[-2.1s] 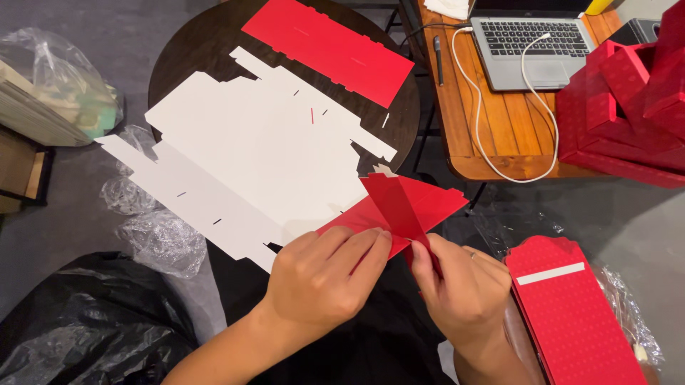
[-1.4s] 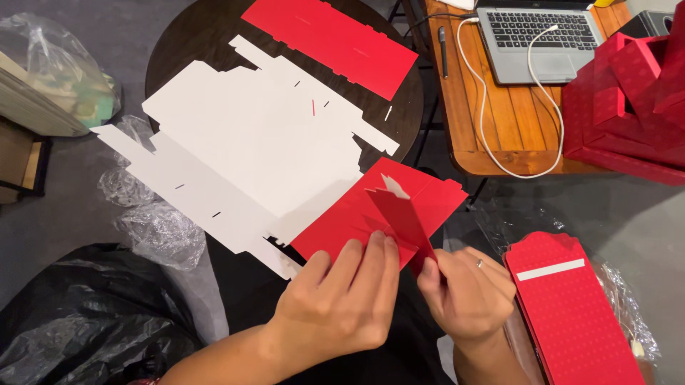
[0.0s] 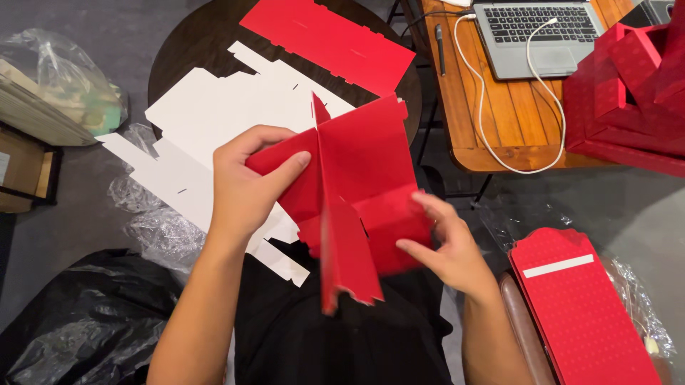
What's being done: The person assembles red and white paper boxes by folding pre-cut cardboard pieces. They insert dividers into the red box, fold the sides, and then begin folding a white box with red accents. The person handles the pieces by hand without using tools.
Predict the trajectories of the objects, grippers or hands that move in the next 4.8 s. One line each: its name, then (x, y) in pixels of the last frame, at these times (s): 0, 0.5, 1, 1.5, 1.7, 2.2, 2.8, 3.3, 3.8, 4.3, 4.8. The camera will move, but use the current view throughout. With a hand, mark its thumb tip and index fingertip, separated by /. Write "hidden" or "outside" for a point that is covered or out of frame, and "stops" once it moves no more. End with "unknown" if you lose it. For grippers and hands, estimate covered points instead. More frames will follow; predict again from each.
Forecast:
red cardboard divider: (345, 198) (352, 215) (361, 234) (363, 219) (366, 218) (388, 263) (383, 300) (381, 304) (381, 305) (376, 285) (389, 228)
left hand: (306, 154)/(301, 140) (319, 172)/(318, 163) (332, 199)/(330, 177) (362, 299)/(364, 275) (359, 285)/(360, 266) (367, 304)/(368, 291) (373, 276)/(366, 273) (370, 273)/(369, 270) (373, 271)/(370, 269) (360, 257)/(356, 252) (374, 281)/(372, 274)
right hand: (397, 245)/(412, 190) (393, 261)/(393, 232) (411, 270)/(412, 265) (403, 275)/(409, 269) (395, 272)/(403, 266) (437, 183)/(399, 156) (399, 249)/(394, 240) (393, 262)/(380, 254) (397, 264)/(381, 257) (432, 242)/(409, 227) (470, 258)/(449, 219)

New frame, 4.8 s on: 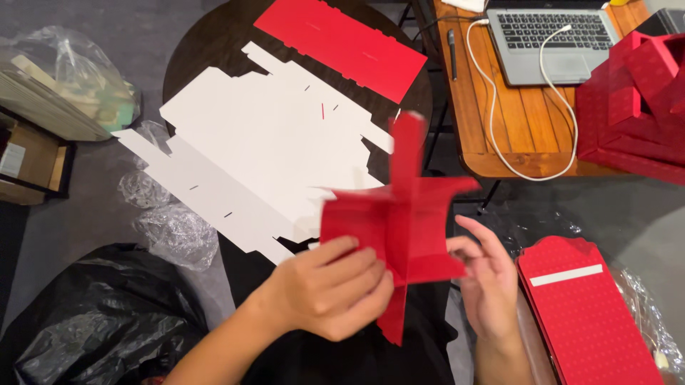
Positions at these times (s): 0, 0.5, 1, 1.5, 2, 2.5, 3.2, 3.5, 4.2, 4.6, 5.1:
red cardboard divider: (398, 230) (405, 205) (340, 7) (329, 27) stops
white and red flat box blank: (268, 155) (268, 155) (268, 155) (260, 158) (252, 187) (254, 189) (254, 185) (252, 188) (231, 195) (236, 193) (267, 184)
left hand: (383, 282)/(382, 275) (269, 261)/(241, 238) (241, 244)/(205, 229) (237, 245)/(249, 252) (226, 269)/(237, 281) (227, 272)/(243, 274) (237, 267)/(250, 273) (237, 271)/(249, 281) (230, 276)/(244, 283) (227, 278)/(239, 272) (298, 265)/(305, 268)
right hand: (479, 262)/(458, 224) (438, 230)/(436, 206) (369, 32)/(370, 21) (293, 155)/(294, 121) (382, 136)/(398, 112) (369, 134)/(388, 104) (312, 186)/(308, 162) (326, 135)/(335, 105) (361, 137)/(378, 106) (318, 134)/(328, 100) (414, 133)/(412, 125)

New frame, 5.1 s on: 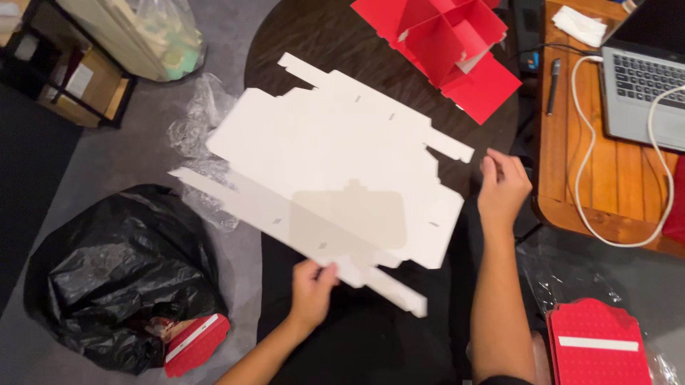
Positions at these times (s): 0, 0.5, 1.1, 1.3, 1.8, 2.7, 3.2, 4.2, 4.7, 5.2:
white and red flat box blank: (334, 176) (355, 177) (367, 141) (366, 138) (368, 139) (370, 147) (370, 143) (372, 133) (379, 124) (376, 135)
left hand: (339, 263)/(343, 266) (264, 249)/(261, 239) (342, 220)/(350, 185) (345, 223)/(350, 187) (323, 204)/(318, 165) (336, 233)/(348, 216) (337, 228)/(341, 222) (338, 224)/(341, 198) (351, 195)/(355, 150) (352, 209)/(348, 203)
right hand: (490, 160)/(490, 151) (451, 257)/(473, 238) (466, 222)/(467, 223) (438, 229)/(451, 206) (426, 217)/(434, 188) (406, 241)/(398, 226) (408, 233)/(405, 223) (383, 233)/(391, 198) (442, 203)/(471, 167) (408, 213)/(410, 211)

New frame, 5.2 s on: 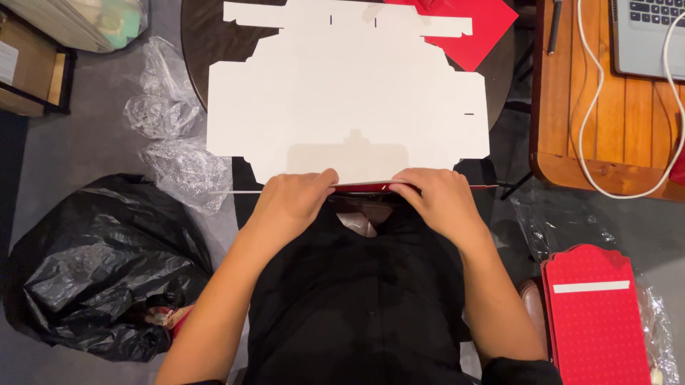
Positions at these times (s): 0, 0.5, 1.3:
left hand: (330, 190)/(325, 184) (334, 184)/(325, 172) (334, 207)/(336, 177)
right hand: (393, 187)/(395, 184) (389, 181)/(394, 168) (380, 205)/(384, 183)

